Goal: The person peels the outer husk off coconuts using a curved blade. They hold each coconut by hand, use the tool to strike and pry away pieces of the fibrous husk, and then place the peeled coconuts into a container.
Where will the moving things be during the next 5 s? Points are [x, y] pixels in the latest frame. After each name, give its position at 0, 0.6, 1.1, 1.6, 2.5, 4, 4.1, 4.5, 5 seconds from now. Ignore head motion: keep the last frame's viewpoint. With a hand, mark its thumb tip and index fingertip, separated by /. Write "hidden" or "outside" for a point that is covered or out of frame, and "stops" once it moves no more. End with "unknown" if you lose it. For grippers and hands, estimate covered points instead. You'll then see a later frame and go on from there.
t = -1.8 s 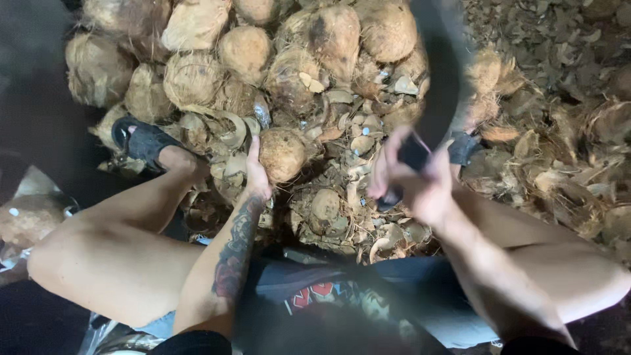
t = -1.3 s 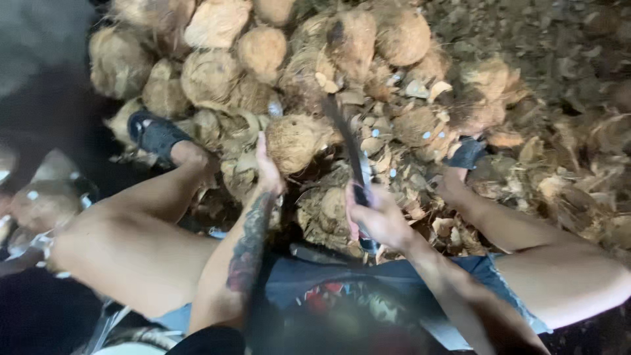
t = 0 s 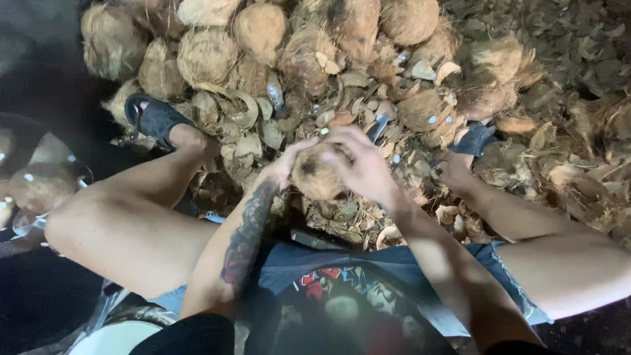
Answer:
brown coconut with red-patched interior: [319, 172] [298, 167] [312, 167] [318, 165] [315, 136] [313, 156] [306, 144] [307, 145] [311, 151]
curved blade with black handle: [378, 130] [378, 130] [378, 130] [378, 130] [378, 130] [378, 130] [378, 130] [378, 130] [374, 152]
tuft of coconut husk fibre: hidden [314, 133] [442, 45] hidden hidden hidden hidden hidden hidden
left hand: [321, 133]/[331, 140] [307, 123]/[329, 124] [308, 144]/[330, 120] [312, 122]/[331, 128] [291, 118]/[314, 117] [305, 139]/[323, 135] [298, 133]/[318, 130] [284, 126]/[304, 123] [293, 128]/[311, 130]
right hand: [326, 155]/[325, 149] [347, 79]/[327, 130] outside/[465, 43] [304, 146]/[309, 158] [535, 72]/[541, 69] [512, 103]/[518, 103] [542, 99]/[553, 91] [542, 165]/[558, 147] [355, 183]/[364, 177]

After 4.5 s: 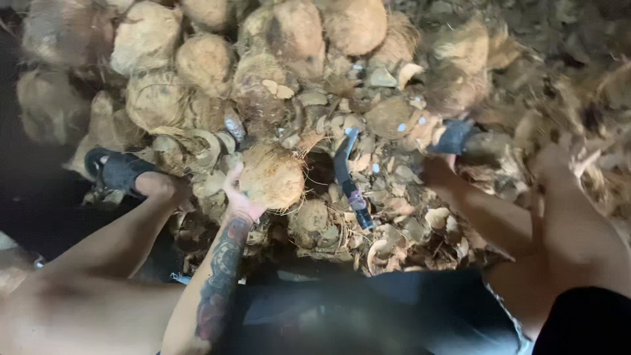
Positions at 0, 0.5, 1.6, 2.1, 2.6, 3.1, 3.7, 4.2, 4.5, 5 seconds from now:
brown coconut with red-patched interior: [271, 177] [276, 182] [269, 178] [271, 176] [269, 187] [267, 185] [257, 178] [262, 179] [262, 176] [256, 178]
curved blade with black handle: [345, 177] [341, 176] [300, 240] [298, 250] [327, 233] [321, 254] [329, 248] [305, 230] [329, 240] [295, 232]
left hand: [242, 163]/[265, 153] [251, 164]/[274, 158] [249, 163]/[267, 157] [257, 168]/[263, 157] [243, 168]/[266, 161] [247, 168]/[263, 162] [218, 170]/[251, 160] [233, 163]/[250, 154] [229, 161]/[246, 151] [216, 161]/[248, 156]
right hand: [530, 150]/[545, 128] [332, 203]/[344, 191] [318, 269]/[317, 264] [316, 271]/[320, 279] [335, 242]/[333, 241] [318, 252]/[322, 252] [324, 252]/[328, 255] [320, 249]/[326, 244] [320, 260]/[323, 265] [311, 253]/[320, 260]

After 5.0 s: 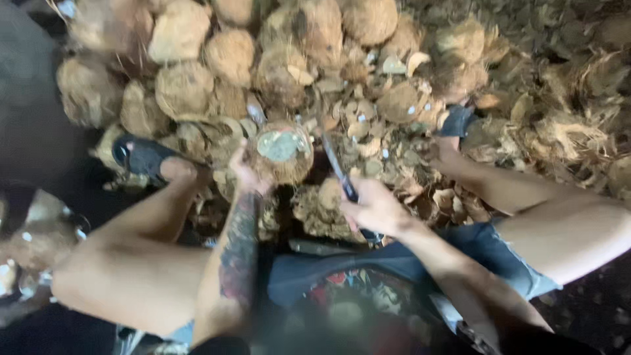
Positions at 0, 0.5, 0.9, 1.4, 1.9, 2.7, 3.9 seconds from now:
brown coconut with red-patched interior: [282, 153] [281, 154] [284, 148] [290, 153] [279, 156] [282, 159] [275, 141]
curved blade with black handle: [340, 173] [352, 189] [345, 182] [361, 155] [330, 194] [347, 178] [361, 165]
left hand: [248, 135]/[275, 133] [253, 143]/[270, 135] [268, 143]/[280, 140] [261, 141]/[280, 134] [253, 139]/[272, 142] [256, 138]/[280, 137] [245, 125]/[268, 119]
right hand: [341, 212]/[349, 218] [349, 214]/[353, 223] [335, 219]/[335, 223] [341, 200]/[345, 193] [331, 215]/[335, 217] [345, 206]/[350, 220] [354, 200]/[358, 208]

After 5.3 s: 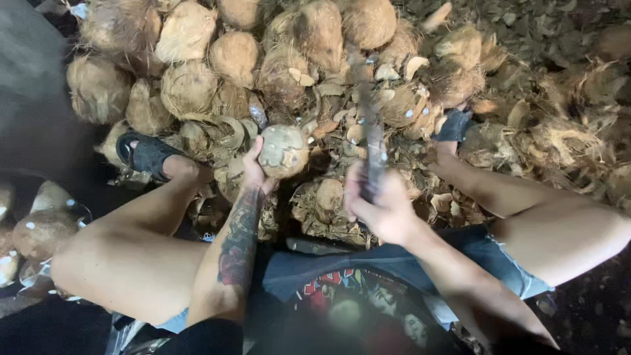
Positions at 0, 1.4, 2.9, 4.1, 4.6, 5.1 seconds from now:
curved blade with black handle: [373, 148] [408, 267] [343, 169] [339, 185] [330, 185] [357, 199]
right hand: [348, 200]/[353, 202] [341, 213]/[343, 214] [348, 204]/[349, 210] [343, 213]/[340, 217] [335, 217]/[334, 203] [338, 218]/[340, 222]

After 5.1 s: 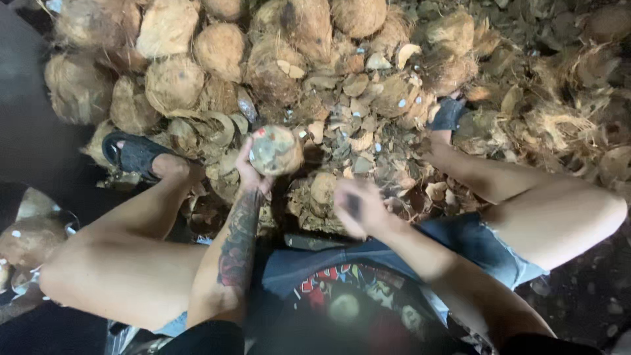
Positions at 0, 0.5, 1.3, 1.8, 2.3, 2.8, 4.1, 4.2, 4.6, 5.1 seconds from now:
brown coconut with red-patched interior: [275, 150] [274, 158] [278, 152] [275, 154] [286, 161] [270, 158] [284, 174] [283, 170] [271, 156] [273, 166]
curved blade with black handle: [353, 197] [477, 280] [316, 179] [441, 261] [403, 134] [329, 154] [355, 157] [374, 236] [309, 185] [333, 154]
left hand: [251, 142]/[265, 138] [250, 139]/[269, 139] [252, 136]/[274, 139] [254, 136]/[272, 139] [262, 141]/[284, 141] [238, 138]/[272, 132] [258, 142]/[292, 142] [258, 150]/[281, 150] [248, 141]/[270, 143] [239, 141]/[282, 135]
right hand: [335, 217]/[337, 221] [334, 206]/[338, 206] [325, 203]/[324, 196] [336, 208]/[340, 210] [344, 205]/[342, 208] [331, 205]/[339, 201] [341, 202]/[349, 210] [337, 207]/[344, 213] [329, 214]/[324, 194] [340, 189]/[345, 174]

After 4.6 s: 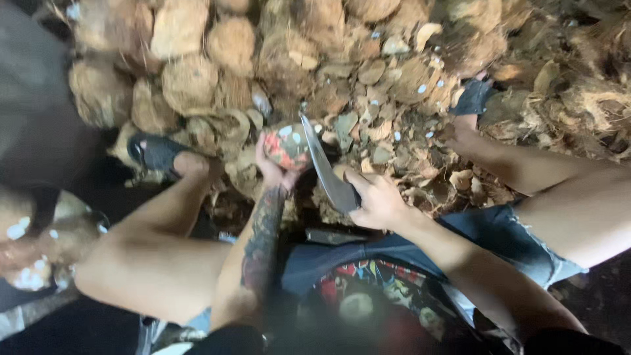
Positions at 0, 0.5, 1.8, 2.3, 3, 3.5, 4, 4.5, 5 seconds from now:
brown coconut with red-patched interior: [289, 146] [291, 157] [21, 190] [33, 208] stops
curved blade with black handle: [328, 176] [353, 142] hidden hidden [349, 150] stops
large greyish hairy coconut: [110, 25] hidden hidden hidden [95, 34] [106, 30] [187, 46] [277, 132] [271, 136]
left hand: [265, 131]/[287, 132] [256, 132]/[299, 124] [2, 223]/[21, 206] outside [81, 82]/[80, 92] [136, 92]/[142, 86] [160, 86]/[182, 71] [241, 132]/[263, 118] [229, 135]/[244, 128]
right hand: [350, 204]/[344, 184] [360, 178]/[366, 162] outside [34, 206]/[42, 188] [127, 52]/[131, 22] [123, 56]/[114, 9] [212, 21]/[210, 24] [359, 160]/[373, 152] [366, 171]/[372, 160]

